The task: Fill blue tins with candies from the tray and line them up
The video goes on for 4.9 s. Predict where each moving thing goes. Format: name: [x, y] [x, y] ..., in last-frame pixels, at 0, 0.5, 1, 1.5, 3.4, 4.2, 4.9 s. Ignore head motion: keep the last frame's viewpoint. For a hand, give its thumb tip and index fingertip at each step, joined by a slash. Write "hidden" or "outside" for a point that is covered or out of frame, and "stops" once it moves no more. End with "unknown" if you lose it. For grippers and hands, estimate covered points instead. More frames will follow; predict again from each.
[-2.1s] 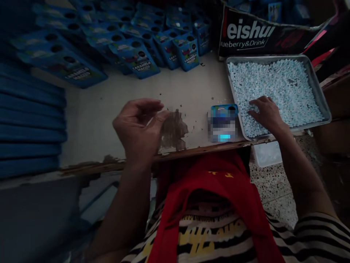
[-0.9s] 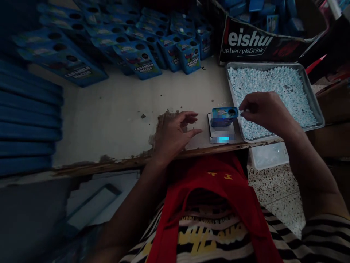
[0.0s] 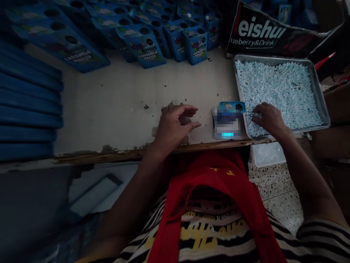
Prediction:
blue candy tin: [231, 112] [231, 112] [241, 110] outside hidden hidden hidden
blue candy tin: [68, 48] [68, 48] [68, 48] [68, 48] [68, 48] [68, 48] [240, 94]
left hand: [200, 124]/[197, 111] [205, 124]/[203, 111] [232, 119]/[237, 107] unknown
right hand: [255, 117]/[253, 112] [259, 114]/[259, 113] [256, 109]/[256, 104] [196, 78]/[199, 81] [259, 111]/[262, 107] [256, 107]/[260, 105] [263, 76]/[256, 87]

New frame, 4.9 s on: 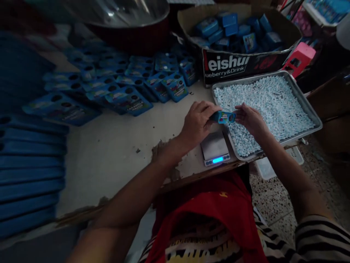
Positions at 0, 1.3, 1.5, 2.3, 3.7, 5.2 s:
blue candy tin: [223, 117] [211, 141] [211, 141] [211, 141] [211, 141] outside
left hand: [215, 117]/[222, 112] [204, 149]/[191, 132] [173, 151]/[162, 140] [184, 148]/[172, 137] [185, 148]/[178, 136] outside
right hand: [239, 97]/[236, 107] [234, 103]/[237, 104] [235, 99]/[237, 101] [233, 95]/[235, 102] [258, 109]/[264, 107] [169, 117]/[167, 118]

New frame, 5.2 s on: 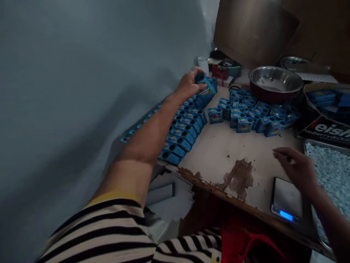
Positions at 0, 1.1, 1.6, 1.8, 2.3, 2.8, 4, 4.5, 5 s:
blue candy tin: [215, 115] [288, 182] [297, 192] [297, 192] [297, 192] [297, 192] [325, 171] [300, 182] [296, 192]
right hand: [275, 155]/[272, 154] [300, 188]/[298, 190] [340, 190]/[336, 188] [313, 188]/[311, 178] outside [337, 196]/[340, 198] [328, 162]/[319, 166] [321, 168]/[323, 167] [324, 178]/[331, 176]

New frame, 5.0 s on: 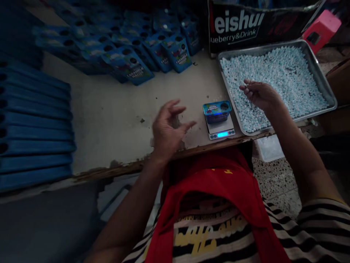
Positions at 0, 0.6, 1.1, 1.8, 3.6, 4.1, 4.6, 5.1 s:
blue candy tin: [217, 112] [217, 112] [217, 112] [230, 99] hidden hidden hidden hidden
blue candy tin: [68, 56] [68, 56] [68, 56] [68, 56] [68, 56] [17, 22] [223, 114] [219, 113]
left hand: [198, 122]/[180, 102] [179, 121]/[163, 109] [192, 125]/[181, 109] [220, 99]/[228, 94] unknown
right hand: [244, 88]/[247, 82] [251, 94]/[256, 93] [245, 91]/[251, 90] [247, 86]/[248, 87] [236, 79]/[239, 71] [240, 75]/[241, 72] [248, 91]/[250, 85] [263, 85]/[267, 87]

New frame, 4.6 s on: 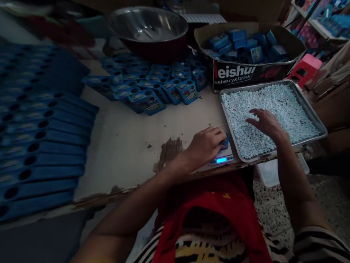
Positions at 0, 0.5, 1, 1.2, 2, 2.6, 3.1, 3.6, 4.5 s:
blue candy tin: [223, 142] [219, 141] [219, 141] [219, 141] [220, 140] [218, 140] [233, 116] [239, 107] [217, 142]
left hand: [221, 143]/[223, 143] [182, 149]/[178, 143] [189, 151]/[187, 143] [195, 153]/[192, 140] [217, 149]/[211, 138] [218, 149]/[212, 139] [224, 111]/[232, 109] [230, 104]/[234, 100] unknown
right hand: [246, 120]/[248, 114] [258, 115]/[262, 117] [249, 125]/[256, 125] [244, 131]/[248, 128] [248, 121]/[253, 121] [243, 127]/[246, 125] [247, 105]/[242, 111] [244, 108]/[243, 113] [244, 118]/[242, 116]

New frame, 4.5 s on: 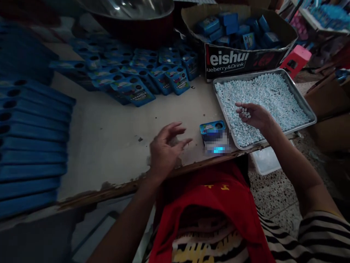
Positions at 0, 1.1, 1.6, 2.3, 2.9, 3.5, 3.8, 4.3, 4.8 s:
blue candy tin: [213, 131] [213, 131] [213, 131] [213, 131] [229, 106] [213, 113] [213, 129] [216, 128] [216, 128]
right hand: [238, 106]/[237, 104] [236, 110]/[237, 109] [227, 109]/[231, 113] [235, 107]/[239, 111] [242, 101]/[236, 105] [239, 112]/[239, 104] [233, 109]/[234, 110] [238, 115]/[234, 110] [241, 115]/[242, 108]

